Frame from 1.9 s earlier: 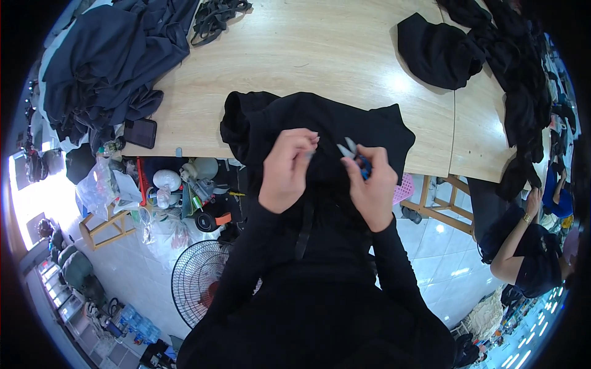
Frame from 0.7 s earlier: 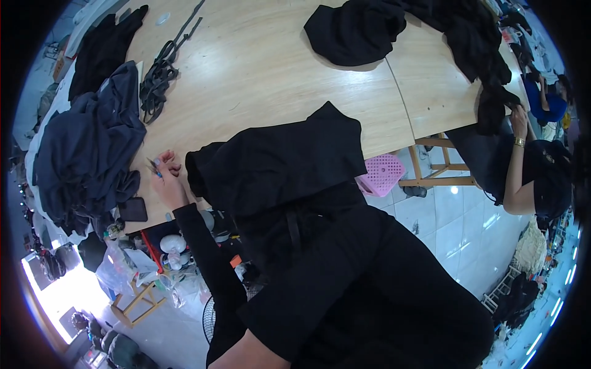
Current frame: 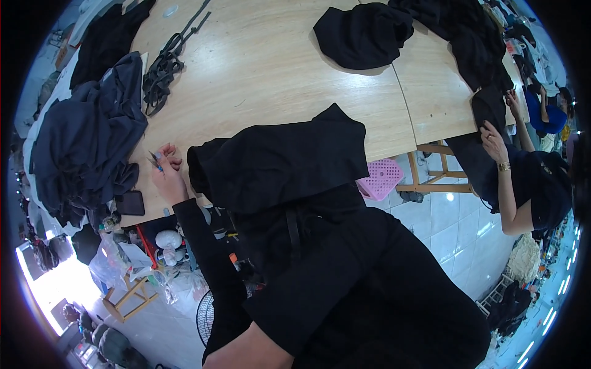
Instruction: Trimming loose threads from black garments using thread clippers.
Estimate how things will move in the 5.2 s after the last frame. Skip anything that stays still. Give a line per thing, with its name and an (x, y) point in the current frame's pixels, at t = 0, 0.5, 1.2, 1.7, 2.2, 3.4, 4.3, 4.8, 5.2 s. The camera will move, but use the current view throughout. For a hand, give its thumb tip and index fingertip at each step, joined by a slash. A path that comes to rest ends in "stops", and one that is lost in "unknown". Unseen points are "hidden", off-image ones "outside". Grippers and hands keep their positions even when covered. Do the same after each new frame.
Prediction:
blue thread clippers: (156, 162) (158, 159) (144, 149) (142, 126) (138, 133) (281, 219) (381, 143) (378, 151) (312, 184)
left hand: (158, 152)/(168, 145) (161, 149)/(169, 143) (143, 138)/(156, 132) (144, 118)/(153, 117) (137, 125)/(150, 119) (292, 210)/(284, 181) (196, 196)/(189, 179) (268, 202)/(265, 197) (262, 204)/(258, 199)
right hand: outside outside (214, 272)/(209, 262) (196, 240)/(195, 228) (207, 264)/(203, 245) (286, 229)/(268, 214) (371, 140)/(367, 133) (357, 137)/(352, 121) (302, 193)/(312, 175)

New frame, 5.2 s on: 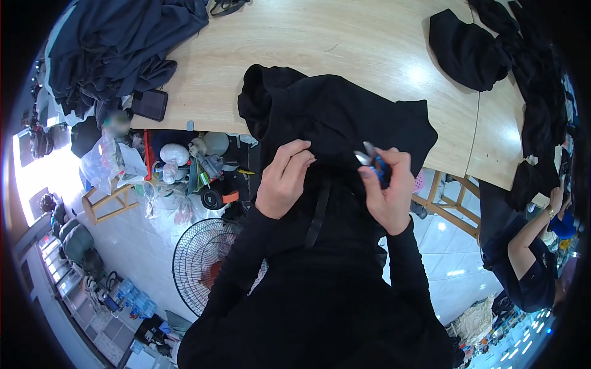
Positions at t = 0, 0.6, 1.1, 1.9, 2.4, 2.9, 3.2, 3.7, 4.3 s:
black shorts: (335, 123) (335, 121) (336, 123) (338, 121) (341, 111) (339, 113) (341, 111) (344, 81) (346, 83)
blue thread clippers: (374, 163) (356, 156) (342, 170) (419, 133) (427, 137) (427, 132) (414, 134) (471, 132) (459, 141)
left hand: (308, 159)/(309, 153) (314, 162)/(312, 157) (312, 164)/(310, 162) (294, 124)/(293, 96) (293, 94)/(295, 74) (291, 92)/(294, 73) (284, 92)/(289, 77) (260, 43)/(238, 15) (264, 109)/(247, 89)
right hand: (361, 167)/(378, 154) (347, 160)/(363, 150) (338, 176)/(350, 165) (413, 133)/(425, 129) (418, 132)/(433, 129) (418, 129)/(433, 126) (414, 133)/(420, 129) (466, 120)/(463, 113) (450, 132)/(458, 123)

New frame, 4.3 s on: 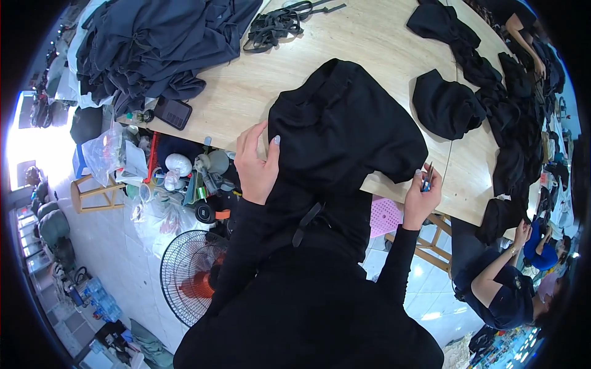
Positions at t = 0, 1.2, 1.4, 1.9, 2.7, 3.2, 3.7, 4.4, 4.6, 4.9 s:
black shorts: (340, 127) (342, 130) (343, 132) (356, 132) (354, 131) (352, 133) (342, 137) (357, 144) (367, 154) (363, 154)
blue thread clippers: (428, 180) (426, 193) (421, 191) (413, 196) (411, 185) (424, 198) (427, 194) (410, 194) (402, 198) (382, 198)
left hand: (275, 140)/(265, 121) (236, 168)/(234, 165) (236, 174)/(199, 165) (311, 115)/(314, 99) (309, 110)/(313, 97) (311, 113)/(305, 96) (302, 136)/(295, 117) (321, 147)/(317, 123) (331, 168)/(334, 131) (336, 187)/(345, 153)
right hand: (421, 173)/(427, 165) (420, 188)/(424, 182) (416, 186)/(420, 180) (409, 189)/(412, 185) (409, 178)/(413, 173) (419, 192)/(420, 188) (422, 186)/(421, 182) (405, 180)/(399, 173) (390, 178)/(391, 167) (352, 179)/(366, 159)

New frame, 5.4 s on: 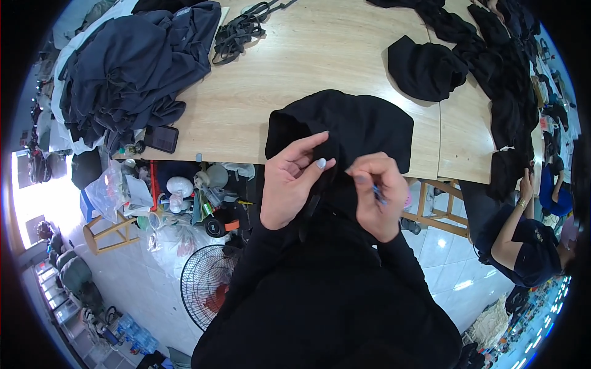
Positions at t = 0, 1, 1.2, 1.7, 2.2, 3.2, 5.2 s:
blue thread clippers: (379, 194) (360, 184) (365, 192) (369, 182) (360, 182) (366, 168) (345, 187)
left hand: (322, 160)/(325, 132) (320, 167)/(321, 138) (316, 160)/(311, 130) (325, 165)/(320, 136) (321, 165)/(315, 142) (320, 169)/(313, 165) (323, 172)/(323, 145)
right hand: (353, 171)/(359, 170) (338, 161)/(343, 160) (340, 174)/(342, 172) (343, 164)/(345, 147) (334, 164)/(339, 149) (344, 170)/(360, 152) (332, 168)/(336, 164)

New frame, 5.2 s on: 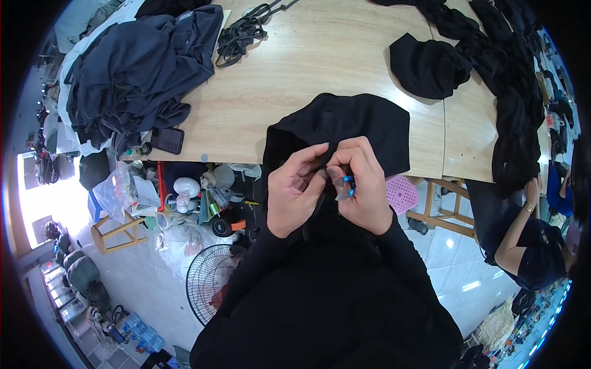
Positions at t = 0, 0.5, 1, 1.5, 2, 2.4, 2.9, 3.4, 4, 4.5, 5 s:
blue thread clippers: (346, 186) (366, 193) (392, 167) (341, 187) (349, 196) (369, 190) (360, 203) (383, 190) (336, 174) stops
left hand: (325, 172)/(324, 144) (316, 165)/(314, 146) (299, 162)/(297, 163) (310, 180)/(304, 174) (323, 177)/(316, 158) (311, 170)/(302, 165) (323, 176)/(313, 160) (312, 177)/(304, 174) (316, 185)/(304, 181) stops
right hand: (334, 168)/(337, 163) (343, 181)/(345, 185) (371, 152)/(371, 135) (337, 169)/(325, 158) (331, 179)/(332, 176) (340, 173)/(343, 170) (334, 178)/(339, 176) (363, 168)/(359, 162) (316, 184)/(343, 165) (319, 181)/(344, 164) (323, 184)/(344, 167)

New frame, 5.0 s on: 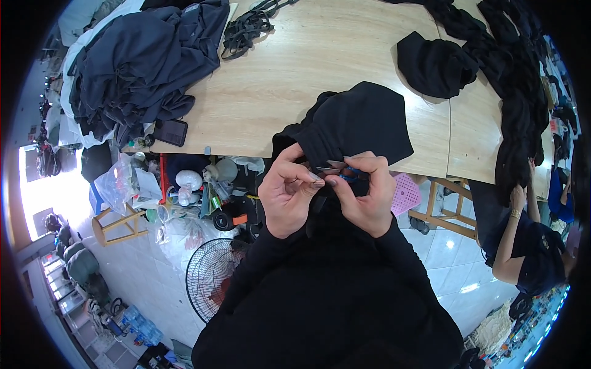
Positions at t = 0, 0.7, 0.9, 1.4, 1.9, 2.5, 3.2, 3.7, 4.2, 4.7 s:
black shorts: (345, 130) (347, 131) (348, 130) (349, 129) (349, 131) (354, 127) (364, 117) (351, 118) (350, 118) (351, 123)
blue thread clippers: (342, 169) (341, 169) (342, 169) (353, 160) (340, 174) (397, 148) (388, 145) (380, 137) (382, 136) (383, 148)
left hand: (320, 181)/(308, 175) (325, 182)/(313, 176) (328, 183)/(317, 177) (331, 183)/(321, 178) (324, 186)/(313, 181) (297, 159)/(297, 148) (348, 137)/(336, 114) (323, 133)/(316, 116) (302, 128)/(292, 110) (325, 151)/(317, 142)
right hand: (327, 179)/(349, 162) (330, 176)/(351, 159) (331, 176)/(353, 161) (337, 167)/(361, 155) (329, 182)/(352, 167) (378, 151)/(401, 137) (359, 143)/(364, 129) (353, 136)/(355, 126) (352, 133)/(354, 122) (354, 149)/(357, 130)

